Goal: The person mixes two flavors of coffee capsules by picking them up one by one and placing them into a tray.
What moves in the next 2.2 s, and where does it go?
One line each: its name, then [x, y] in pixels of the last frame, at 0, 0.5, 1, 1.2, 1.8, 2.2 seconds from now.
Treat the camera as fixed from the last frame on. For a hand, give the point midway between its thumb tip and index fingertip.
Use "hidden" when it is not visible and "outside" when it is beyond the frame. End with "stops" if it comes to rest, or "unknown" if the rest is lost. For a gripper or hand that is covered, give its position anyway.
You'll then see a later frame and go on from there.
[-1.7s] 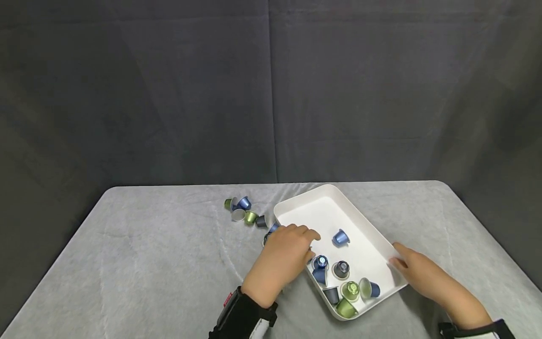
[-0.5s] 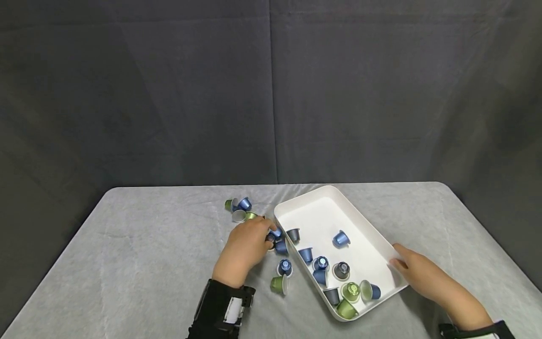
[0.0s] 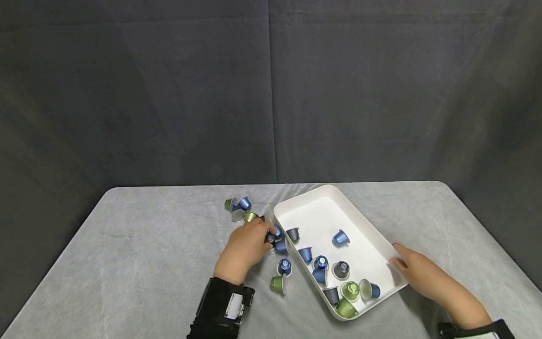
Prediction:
dark gray coffee capsule: [270, 238] [270, 240] [268, 241] [269, 240] [270, 233] [278, 224]
left hand: [275, 236] [274, 238] [273, 238] [273, 237] [274, 231] [280, 222]

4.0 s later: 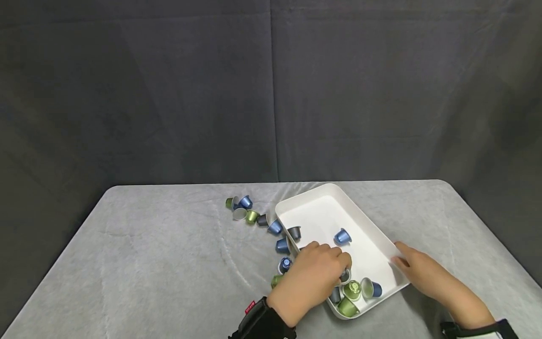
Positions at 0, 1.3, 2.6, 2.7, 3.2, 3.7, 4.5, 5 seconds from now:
blue coffee capsule: [282, 246] [282, 246] [282, 246] [282, 246] [282, 246] [282, 243] [280, 244] [275, 237]
left hand: [338, 266] [331, 258] [289, 236] [287, 237] [282, 241] [285, 241] [284, 241] [279, 236]

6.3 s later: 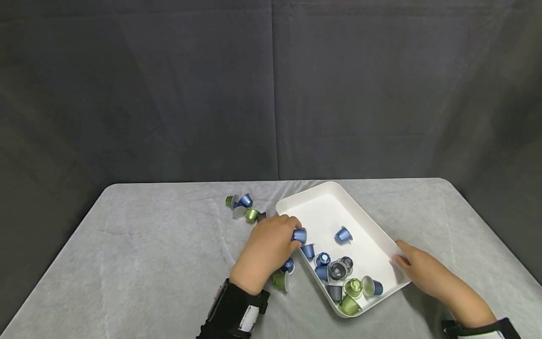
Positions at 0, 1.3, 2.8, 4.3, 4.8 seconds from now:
blue coffee capsule: [300, 235] [316, 258] [311, 254] stops
left hand: [299, 233] [316, 247] [298, 228] [261, 217] [257, 220]

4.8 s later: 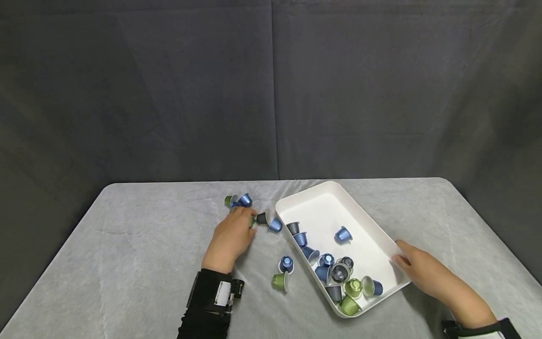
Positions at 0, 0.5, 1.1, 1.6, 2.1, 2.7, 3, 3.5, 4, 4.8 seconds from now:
green coffee capsule: [252, 220] [248, 221] [259, 220] [287, 221] [316, 241] [342, 266] [342, 265] [337, 263] stops
left hand: [257, 220] [253, 219] [265, 218] [289, 217] [317, 238] [337, 260] [335, 255] [333, 252] [318, 236] [285, 220]

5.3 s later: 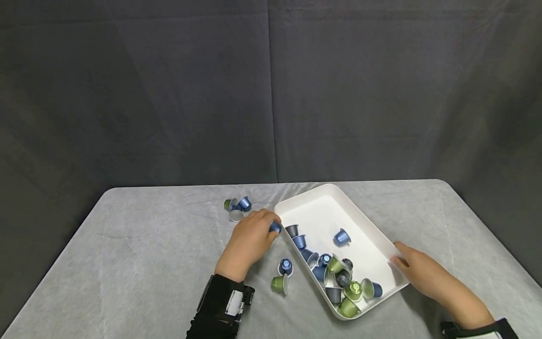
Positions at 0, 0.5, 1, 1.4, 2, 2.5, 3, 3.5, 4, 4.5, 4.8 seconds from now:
blue coffee capsule: [275, 227] [275, 227] [274, 231] [271, 233] [271, 220] [298, 223] [316, 239] [322, 246] stops
left hand: [279, 225] [276, 223] [276, 227] [275, 231] [275, 217] [300, 222] [317, 234] [322, 240] stops

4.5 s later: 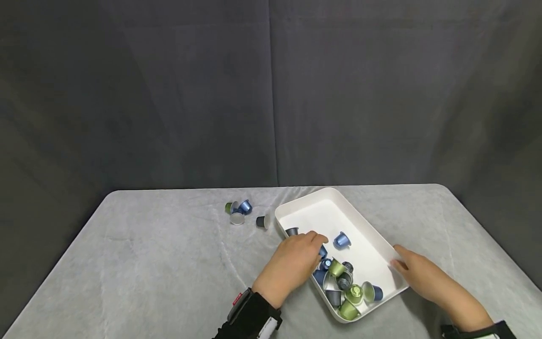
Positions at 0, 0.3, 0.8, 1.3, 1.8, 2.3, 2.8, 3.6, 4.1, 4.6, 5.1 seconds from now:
blue coffee capsule: [287, 269] [287, 269] [287, 269] [287, 269] [287, 269] [287, 269] [287, 269] [291, 270] [285, 260] [281, 243] [285, 228]
left hand: [320, 242] [320, 243] [308, 237] [282, 224] [263, 226] [284, 256] [294, 266] [288, 261] [284, 261] [280, 240] [286, 225]

